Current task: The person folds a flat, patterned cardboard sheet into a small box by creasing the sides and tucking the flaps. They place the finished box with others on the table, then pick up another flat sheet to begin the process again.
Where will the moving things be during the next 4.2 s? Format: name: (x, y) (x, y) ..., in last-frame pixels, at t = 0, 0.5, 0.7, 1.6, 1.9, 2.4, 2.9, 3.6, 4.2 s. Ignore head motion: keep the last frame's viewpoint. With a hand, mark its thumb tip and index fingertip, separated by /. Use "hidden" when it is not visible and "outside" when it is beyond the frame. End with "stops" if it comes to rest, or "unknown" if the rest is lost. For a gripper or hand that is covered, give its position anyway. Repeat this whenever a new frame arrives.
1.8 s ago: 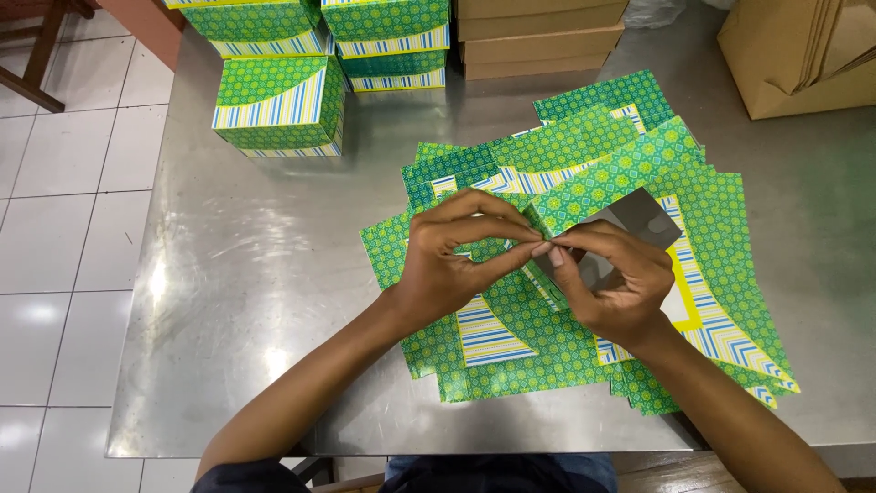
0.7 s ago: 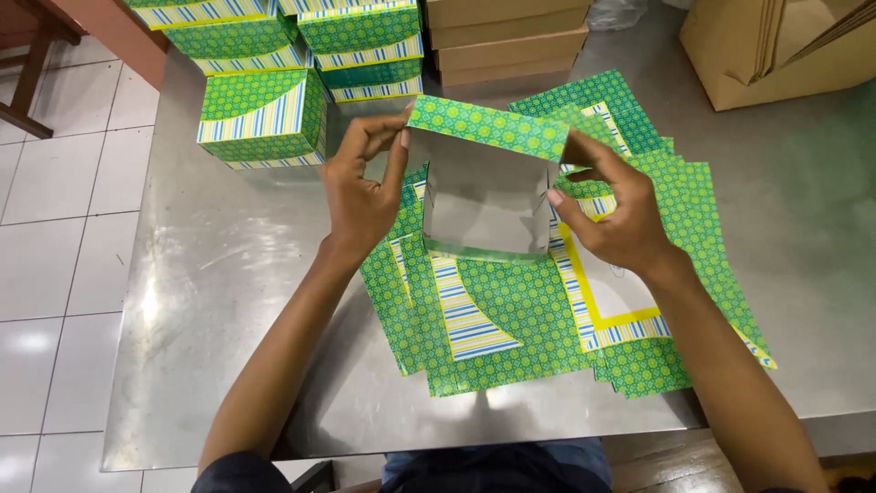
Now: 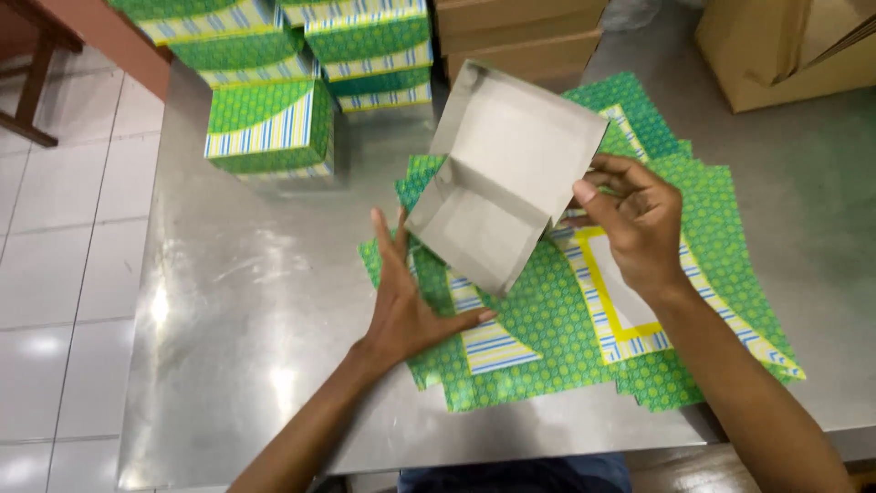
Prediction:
green patterned cardboard box: (504, 178) (487, 189) (487, 188) (454, 222) (455, 224) (488, 207) (486, 213) (241, 100) (237, 89)
left hand: (495, 319)/(373, 213) (498, 315)/(378, 225) (486, 302)/(371, 223) (482, 299)/(408, 232) (477, 296)/(400, 222) (446, 266)/(396, 230) (465, 278)/(442, 221) (194, 142)/(103, 116) (244, 143)/(157, 121)
right hand: (580, 186)/(586, 161) (554, 220)/(563, 181) (556, 229)/(574, 185) (516, 260)/(502, 230) (516, 263)/(502, 234) (552, 219)/(525, 209) (511, 243)/(506, 189) (266, 142)/(257, 66) (297, 162)/(280, 73)

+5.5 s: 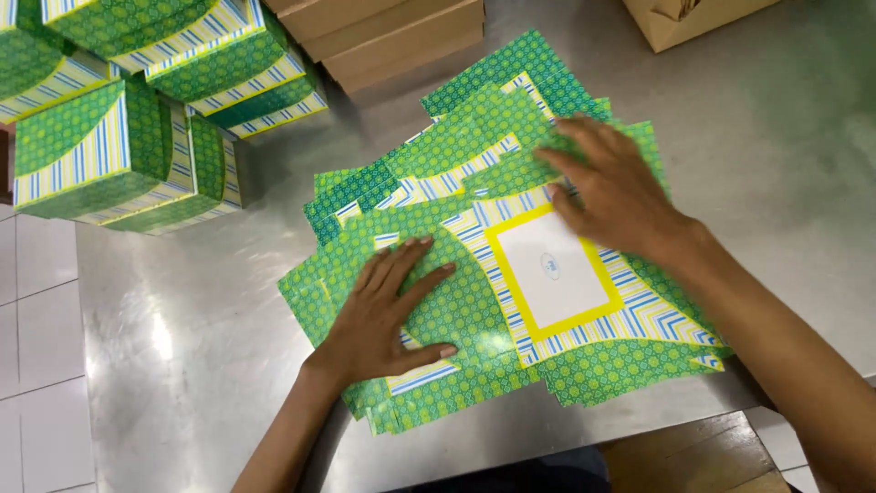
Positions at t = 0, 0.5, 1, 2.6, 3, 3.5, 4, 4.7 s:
flat green patterned cardboard sheet: (509, 288) (504, 294) (503, 292) (381, 187) (454, 269) stops
left hand: (460, 348)/(454, 263) (461, 321)/(443, 228) (461, 323)/(445, 230) (232, 235)/(230, 215) (357, 397)/(362, 358) (420, 337)/(392, 267) (414, 333)/(385, 264) (400, 323)/(359, 255)
right hand: (549, 190)/(535, 152) (510, 206)/(513, 159) (502, 206)/(492, 178) (496, 86)/(500, 96) (506, 421)/(500, 389) (418, 310)/(405, 263) (474, 280)/(478, 217) (423, 306)/(403, 257)

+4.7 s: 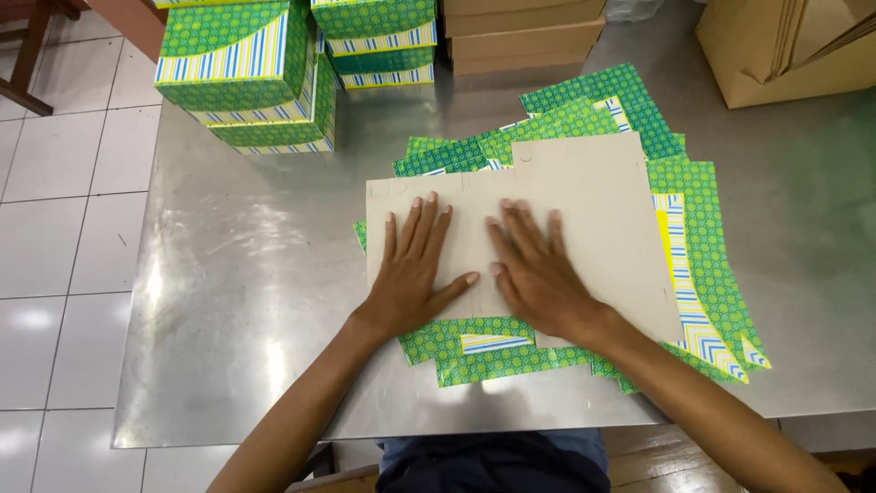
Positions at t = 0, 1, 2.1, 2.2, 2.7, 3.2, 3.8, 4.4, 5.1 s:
flat green patterned cardboard sheet: (523, 244) (522, 239) (521, 245) (521, 243) (523, 240) (525, 245) (567, 212) (529, 271) (525, 269)
left hand: (481, 276)/(451, 208) (473, 277)/(449, 212) (463, 270)/(431, 209) (442, 251)/(395, 204) (436, 259)/(367, 198) (407, 232)/(406, 179) (529, 191)/(535, 106) (522, 321)/(514, 244) (497, 308)/(487, 236)
right hand: (497, 268)/(486, 221) (607, 212)/(632, 167) (538, 299)/(516, 259) (540, 300)/(527, 255) (640, 250)/(669, 207) (630, 244)/(654, 184) (617, 183)/(617, 185) (729, 268)/(760, 231) (577, 280)/(579, 235)

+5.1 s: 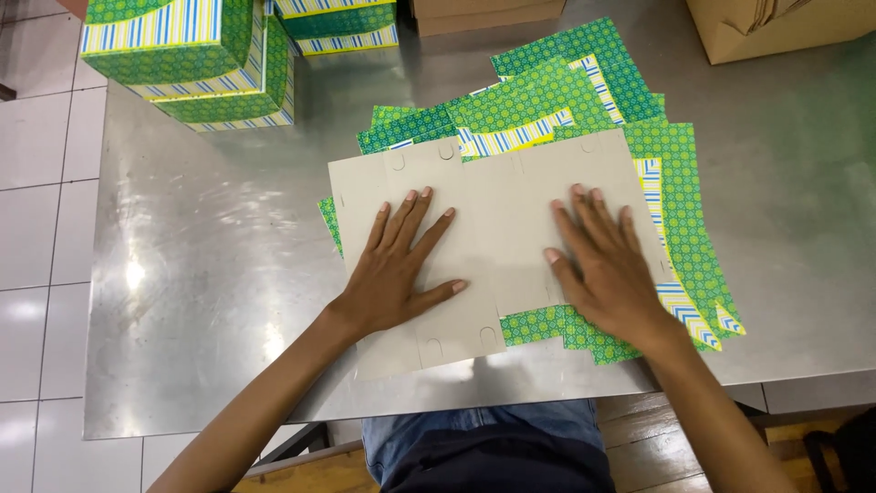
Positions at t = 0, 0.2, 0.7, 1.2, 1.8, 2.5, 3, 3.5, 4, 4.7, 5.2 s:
flat green patterned cardboard sheet: (495, 244) (495, 244) (462, 239) (464, 237) (449, 243) stops
left hand: (466, 286)/(456, 211) (454, 286)/(442, 211) (412, 277)/(404, 206) (534, 263)/(534, 201) (522, 274)/(539, 187) (556, 270)/(542, 167) (559, 273)/(539, 164) (553, 272)/(537, 166) (553, 273)/(536, 164) (553, 275)/(538, 165) (556, 275)/(535, 172)
right hand: (549, 254)/(552, 206) (591, 241)/(606, 193) (616, 236)/(614, 197) (612, 225)/(609, 194) (552, 239)/(536, 211) (560, 259)/(567, 204) (547, 209)/(579, 144) (549, 144)/(576, 80) (550, 154)/(584, 91) (579, 261)/(609, 196) (559, 224)/(601, 172)

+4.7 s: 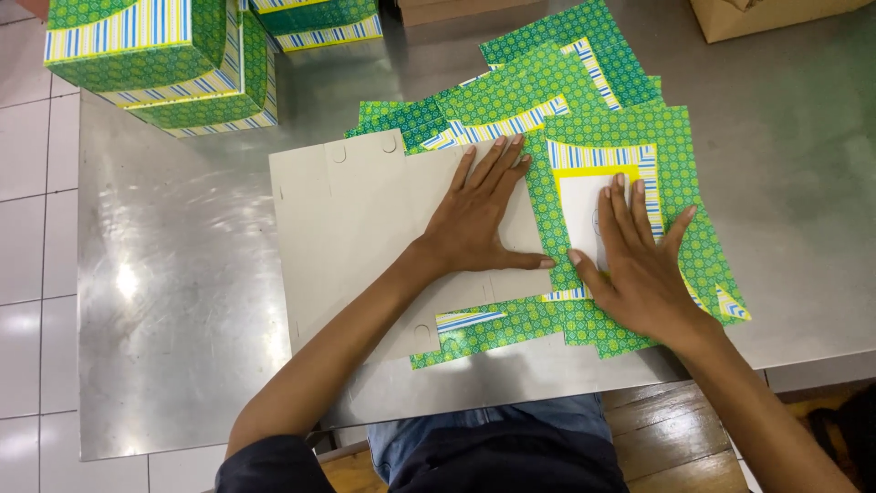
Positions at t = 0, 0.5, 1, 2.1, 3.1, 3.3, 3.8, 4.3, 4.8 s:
left hand: (551, 270)/(531, 157) (554, 270)/(528, 164) (554, 270)/(530, 164) (553, 272)/(529, 161) (552, 271)/(531, 161) (553, 269)/(530, 161) (553, 270)/(530, 162) (493, 268)/(476, 168) (362, 391)/(331, 267)
right hand: (577, 254)/(605, 185) (555, 217)/(596, 160) (536, 132)/(583, 86) (565, 258)/(594, 204) (536, 145)/(577, 96) (540, 169)/(578, 119) (559, 245)/(589, 186) (583, 253)/(538, 221) (577, 218)/(580, 203)

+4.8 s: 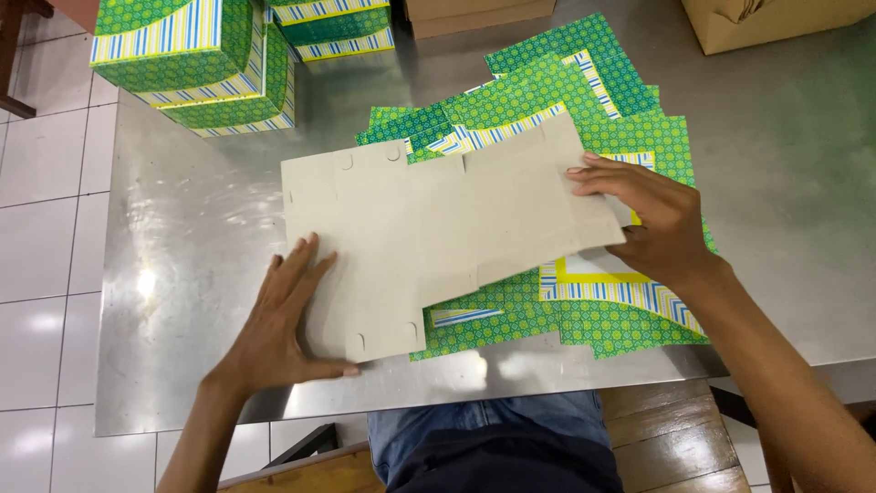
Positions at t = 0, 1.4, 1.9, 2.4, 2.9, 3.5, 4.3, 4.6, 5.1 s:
flat green patterned cardboard sheet: (445, 230) (417, 244) (414, 240) (410, 239) stops
left hand: (360, 378)/(336, 257) (356, 188)/(353, 123) (522, 251)/(522, 188) (527, 247)/(520, 169) (523, 262)/(512, 185) (522, 261)/(500, 174) (529, 276)/(498, 167) (524, 275)/(498, 169) (527, 289)/(498, 167)
right hand: (570, 214)/(572, 199) (542, 196)/(552, 223) (541, 194)/(543, 210) (528, 227)/(520, 206) (529, 310)/(523, 263) (510, 234)/(510, 186) (498, 211)/(507, 155) (508, 255)/(517, 194) (521, 323)/(526, 255)

